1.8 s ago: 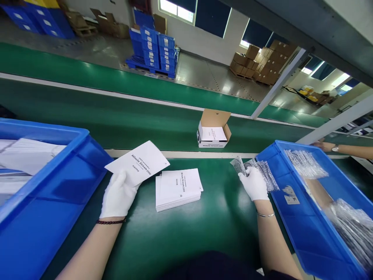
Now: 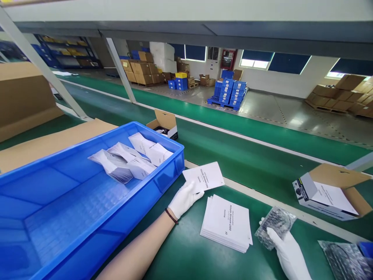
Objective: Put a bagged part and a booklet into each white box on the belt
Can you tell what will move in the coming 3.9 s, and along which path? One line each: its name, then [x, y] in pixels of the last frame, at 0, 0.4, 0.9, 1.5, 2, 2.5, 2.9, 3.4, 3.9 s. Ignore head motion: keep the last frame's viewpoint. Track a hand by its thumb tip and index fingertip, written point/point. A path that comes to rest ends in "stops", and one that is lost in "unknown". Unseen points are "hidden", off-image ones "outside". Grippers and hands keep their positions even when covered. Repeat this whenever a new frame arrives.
white booklet: [205, 177] [205, 176] [205, 176] [206, 178] [200, 181] [197, 179] [199, 179] [198, 173] [223, 155]
bubble-bagged part: [276, 226] [275, 226] [274, 227] [273, 226] [275, 210] [199, 142] [199, 147] [210, 152] hidden
left hand: [196, 183]/[197, 177] [197, 184]/[197, 175] [194, 181]/[197, 174] [197, 183]/[200, 176] [195, 181]/[199, 175] [192, 179]/[196, 173] [194, 179]/[196, 172] [193, 179]/[193, 170] [194, 178]/[197, 173]
right hand: [269, 226]/[264, 217] [268, 227]/[264, 220] [267, 228]/[265, 223] [267, 228]/[265, 220] [270, 212]/[270, 204] [207, 142]/[203, 139] [205, 148]/[202, 144] [201, 177]/[199, 167] [214, 165]/[218, 153]

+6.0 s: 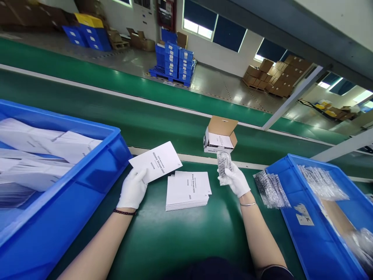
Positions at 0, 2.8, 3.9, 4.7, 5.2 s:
white booklet: [156, 162] [163, 158] hidden [206, 162] [204, 161]
bubble-bagged part: [224, 167] hidden [221, 166] [209, 174] [205, 175]

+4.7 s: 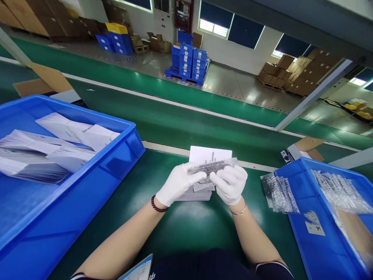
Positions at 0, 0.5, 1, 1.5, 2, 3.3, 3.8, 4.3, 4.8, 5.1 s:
white booklet: [210, 158] [205, 156] [204, 158] [203, 158] [201, 156] [172, 151] [167, 159] [158, 162] [156, 162] [152, 160]
bubble-bagged part: [212, 170] [208, 170] [208, 171] [207, 170] [206, 169] [226, 157] [224, 157] [219, 160] [190, 144] [167, 118]
left hand: [206, 173]/[208, 166] [204, 170]/[207, 164] [204, 170]/[207, 164] [202, 169]/[206, 163] [201, 168]/[205, 166] [165, 161]/[164, 158] [163, 162]/[163, 157] [159, 163]/[161, 155] [159, 161]/[161, 154] [157, 160]/[160, 154]
right hand: [220, 172]/[211, 175] [226, 172]/[215, 169] [225, 174]/[215, 169] [222, 172]/[214, 169] [223, 174]/[211, 168] [228, 159]/[226, 157] [227, 159]/[226, 157] [224, 161]/[226, 156] [199, 144]/[197, 138] [173, 116]/[170, 112]

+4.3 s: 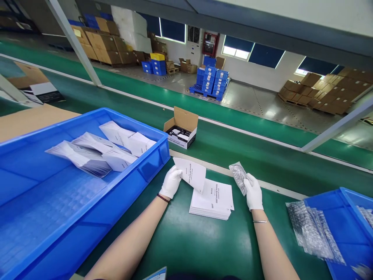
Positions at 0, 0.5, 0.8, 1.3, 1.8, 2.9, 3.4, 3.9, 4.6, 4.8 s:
white booklet: [191, 173] [189, 172] [186, 170] [190, 157] hidden [268, 160] stops
bubble-bagged part: [239, 177] [212, 157] [193, 131] [196, 139] [208, 142] hidden hidden hidden hidden hidden
white booklet: [212, 197] [212, 197] [212, 197] [212, 197] [212, 197] [219, 186] hidden hidden [206, 188] [207, 186]
bubble-bagged part: hidden hidden hidden hidden hidden hidden [304, 211] [260, 192] [212, 185] [213, 187]
left hand: [183, 172]/[185, 164] [183, 170]/[185, 164] [182, 169]/[184, 163] [185, 165]/[185, 159] [185, 164]/[183, 157] [203, 183]/[199, 165] unknown
right hand: [245, 179]/[247, 173] [222, 158]/[219, 152] [199, 130]/[196, 126] [199, 140]/[199, 140] unknown

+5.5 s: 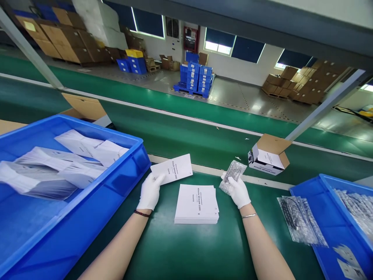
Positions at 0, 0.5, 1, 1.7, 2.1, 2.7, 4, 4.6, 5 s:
white booklet: [173, 170] [172, 168] [172, 168] [170, 169] [171, 169] [174, 169] [164, 175] [171, 147] [181, 151]
bubble-bagged part: [233, 177] [233, 176] [233, 178] [235, 176] [232, 176] [230, 175] [165, 145] hidden hidden
left hand: [165, 173]/[163, 170] [164, 173]/[163, 169] [164, 174]/[164, 169] [163, 173]/[163, 170] [164, 174]/[164, 170] [165, 174]/[164, 173] [168, 175]/[171, 170] [161, 170]/[165, 164] [166, 173]/[169, 166]
right hand: [229, 177]/[226, 173] [229, 176]/[227, 172] [230, 177]/[227, 174] [232, 175]/[230, 172] [228, 176]/[225, 173] [226, 179]/[224, 175] [169, 148]/[169, 144] [181, 154]/[177, 148] [186, 164]/[192, 151]

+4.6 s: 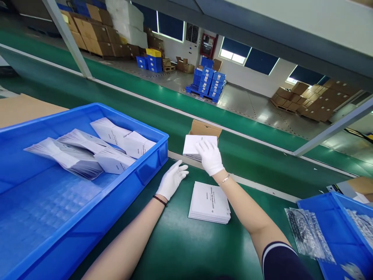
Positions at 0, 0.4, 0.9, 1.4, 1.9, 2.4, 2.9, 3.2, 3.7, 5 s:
white booklet: [199, 145] [207, 150] [270, 171] stops
white booklet: [210, 201] [210, 201] [229, 192] [212, 179] [191, 164] [192, 165] [215, 198] [212, 194] [214, 194] hidden
bubble-bagged part: hidden hidden hidden hidden [295, 218] [249, 190] [214, 189] [212, 193] [211, 193] [247, 177]
left hand: [180, 166]/[182, 161] [184, 168]/[185, 163] [190, 173]/[190, 165] unknown
right hand: [199, 153]/[195, 147] [203, 163]/[208, 152] [240, 202]/[237, 199] [273, 205]/[276, 203] [292, 216]/[297, 220] [247, 193]/[245, 183] [221, 193]/[219, 197] [217, 195]/[215, 195] [214, 198]/[215, 197] [246, 181]/[244, 176]

